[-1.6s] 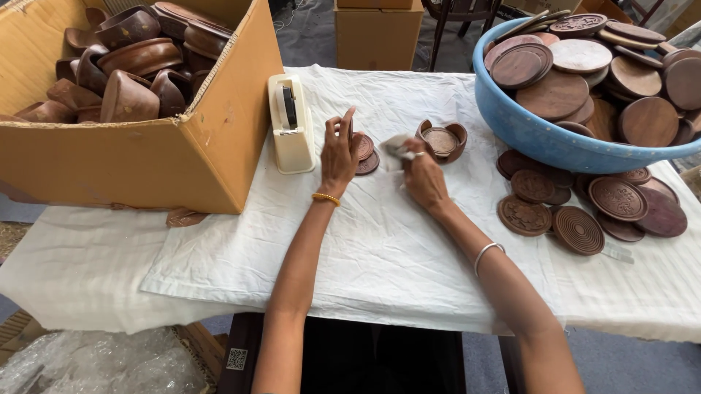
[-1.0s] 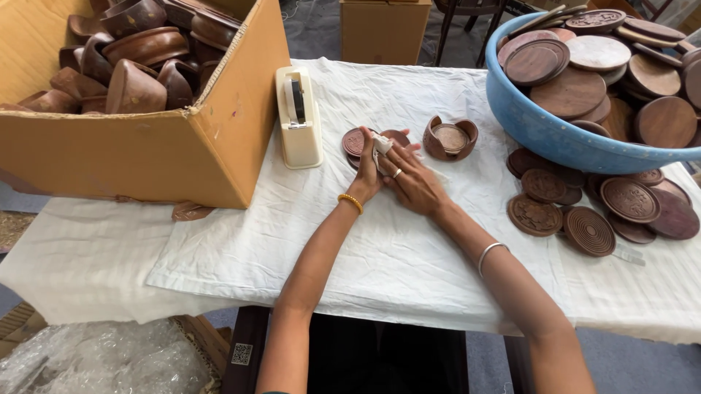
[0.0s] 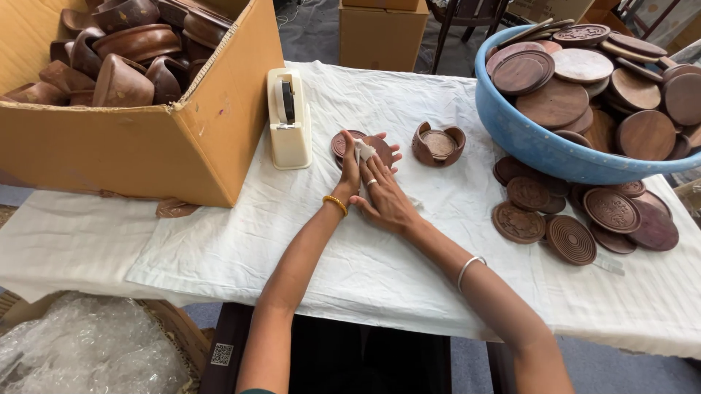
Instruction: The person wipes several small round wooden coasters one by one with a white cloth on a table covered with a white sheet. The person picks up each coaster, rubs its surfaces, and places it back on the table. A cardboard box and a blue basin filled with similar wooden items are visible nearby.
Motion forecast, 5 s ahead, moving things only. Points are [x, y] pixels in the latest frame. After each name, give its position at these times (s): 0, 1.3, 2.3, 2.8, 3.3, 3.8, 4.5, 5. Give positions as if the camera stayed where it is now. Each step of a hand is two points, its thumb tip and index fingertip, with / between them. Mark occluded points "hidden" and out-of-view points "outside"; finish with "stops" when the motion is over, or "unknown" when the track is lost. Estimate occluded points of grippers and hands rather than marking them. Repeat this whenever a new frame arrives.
white wiping cloth: [365, 153] [368, 147] [407, 150] [405, 143] [406, 136] [395, 135] [376, 150] [373, 164]
carved round wooden coaster: [375, 152] [388, 157] [398, 166] [388, 151] [389, 151] [386, 160] [388, 150] [367, 154]
left hand: [338, 132]/[382, 134] [358, 141]/[394, 147] [399, 167]/[397, 158] [386, 149]/[388, 148] [387, 152]/[384, 144] [389, 162]/[396, 154] [354, 135]/[397, 132] [340, 138]/[377, 132]
right hand: [350, 198]/[363, 158] [357, 200]/[368, 149] [401, 165]/[410, 148] [398, 159]/[407, 127] [410, 156]/[408, 131] [401, 158]/[396, 136] [381, 178]/[374, 152] [374, 189]/[366, 161]

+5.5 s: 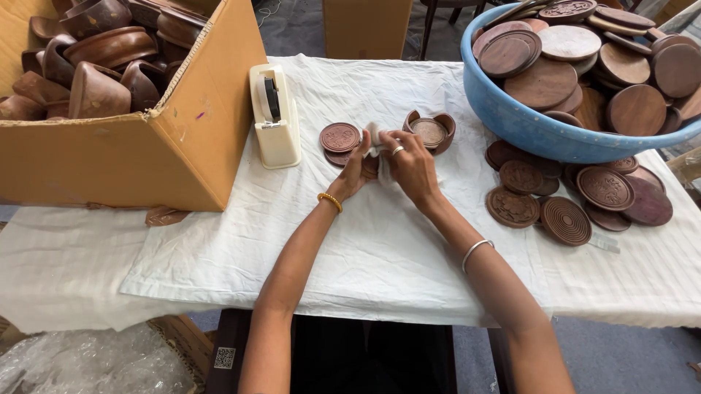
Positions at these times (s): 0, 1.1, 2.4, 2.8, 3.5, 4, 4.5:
white wiping cloth: [377, 142] [366, 156] [376, 154] [373, 157] [366, 163] [363, 157] [379, 121]
carved round wooden coaster: [370, 162] [368, 145] [364, 156] [415, 119] [447, 124] [435, 122] [435, 122]
carved round wooden coaster: [340, 137] [340, 137] [340, 137] [340, 137] [340, 137] [346, 134] [367, 127]
left hand: [364, 131]/[385, 136] [343, 128]/[377, 126] [365, 132]/[364, 140] [417, 95]/[410, 97] [439, 134]/[437, 128] [365, 141]/[345, 116] [361, 110]/[368, 95]
right hand: [387, 152]/[382, 131] [370, 171]/[371, 156] [387, 165]/[389, 154] [380, 181]/[383, 176] [377, 173]/[372, 162] [372, 166]/[377, 158] [380, 143]/[376, 126]

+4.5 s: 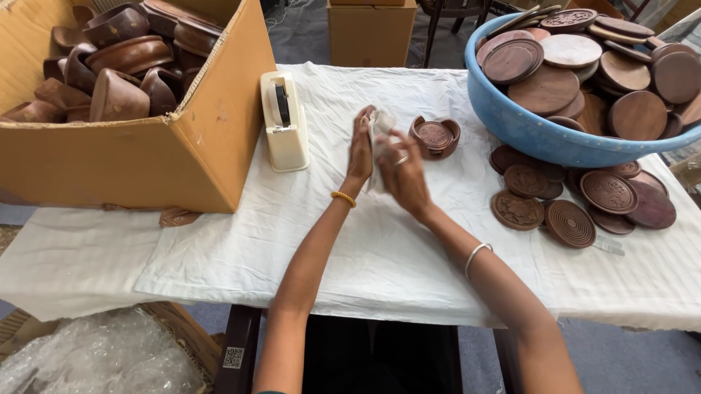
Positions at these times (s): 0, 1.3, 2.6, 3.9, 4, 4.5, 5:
white wiping cloth: [380, 134] [409, 156] [403, 146] [413, 159] [408, 155] [404, 129] [366, 155]
carved round wooden coaster: [368, 137] [391, 167] [397, 154] [406, 164] [405, 150] [388, 144] [379, 158]
dark carved round wooden coaster: hidden [367, 158] [331, 153] stops
left hand: [362, 121]/[369, 106] [409, 195]/[402, 163] [387, 131]/[409, 141] [400, 140]/[421, 145] [387, 134]/[416, 136] [371, 126]/[401, 127] [377, 147]/[398, 147]
right hand: [381, 155]/[378, 138] [400, 149]/[428, 139] [381, 159]/[401, 129] [411, 140]/[416, 131] [410, 142]/[421, 123] [377, 170]/[391, 129] [363, 188]/[363, 162]

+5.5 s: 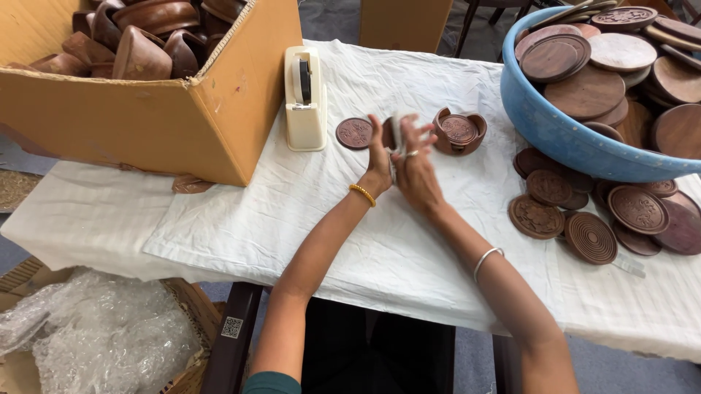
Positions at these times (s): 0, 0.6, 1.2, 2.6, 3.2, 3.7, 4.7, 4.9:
white wiping cloth: [398, 137] [394, 129] [416, 132] [400, 131] [405, 122] [405, 123] [392, 136] [408, 120]
left hand: [366, 114]/[416, 113] [362, 118]/[417, 119] [369, 120]/[409, 122] [375, 108]/[424, 116] [378, 112]/[407, 115] [386, 113]/[413, 116] [369, 110]/[409, 121] [390, 114]/[409, 126]
right hand: [398, 156]/[408, 122] [393, 167]/[379, 139] [407, 155]/[421, 120] [404, 153]/[401, 124] [406, 147]/[408, 115] [405, 148]/[409, 114] [400, 162]/[389, 137] [403, 148]/[408, 116]

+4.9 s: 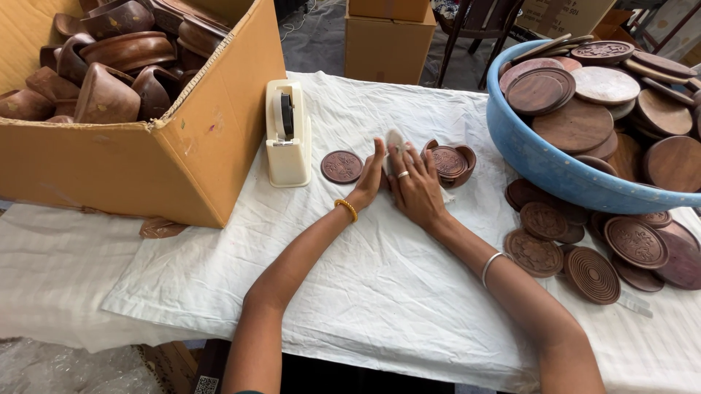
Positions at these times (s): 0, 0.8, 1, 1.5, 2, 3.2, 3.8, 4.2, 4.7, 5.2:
white wiping cloth: [395, 148] [395, 156] [394, 164] [406, 154] [404, 153] [409, 152] [408, 153] [401, 147] [391, 152] [393, 149]
carved round wooden coaster: [387, 172] [390, 177] [385, 179] [397, 164] [399, 172] [394, 157] [390, 155] [395, 164] [381, 153] [382, 153]
left hand: [377, 140]/[397, 151] [403, 157]/[396, 168] [386, 145]/[386, 160] [403, 156]/[401, 151] [399, 172]/[401, 166] [401, 157]/[397, 145] [396, 152]/[391, 140] [396, 160]/[395, 130] [373, 144]/[381, 138] [370, 142]/[380, 136]
right hand: [391, 176]/[395, 144] [393, 175]/[400, 144] [391, 172]/[398, 151] [408, 158]/[412, 145] [403, 164]/[404, 146] [413, 158]/[416, 142] [411, 156]/[415, 140] [402, 166]/[403, 140] stops

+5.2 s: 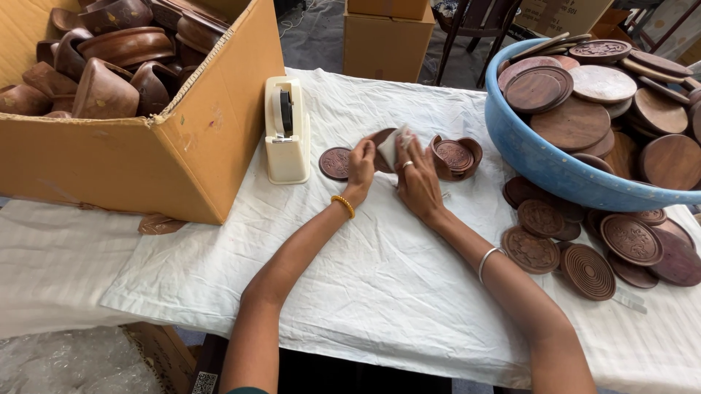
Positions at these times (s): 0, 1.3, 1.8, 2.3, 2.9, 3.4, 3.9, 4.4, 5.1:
white wiping cloth: [394, 147] [392, 157] [384, 154] [389, 155] [381, 168] [394, 164] [383, 164] [383, 164] [391, 170]
carved round wooden coaster: [383, 150] [385, 168] [379, 162] [381, 159] [391, 153] [378, 141] [456, 156] [454, 153] [455, 150]
left hand: [371, 140]/[381, 133] [375, 137]/[391, 140] [361, 132]/[396, 132] [363, 134]/[398, 135] [365, 137]/[407, 143] [385, 136]/[384, 117] [458, 160]/[461, 158] [446, 171]/[469, 158] [372, 168]/[347, 140]
right hand: [399, 165]/[401, 135] [384, 182]/[392, 139] [390, 171]/[390, 142] [395, 166]/[394, 144] [384, 183]/[379, 164] [396, 172]/[395, 162] [385, 177]/[380, 163] [389, 175]/[384, 158] [399, 165]/[390, 161]

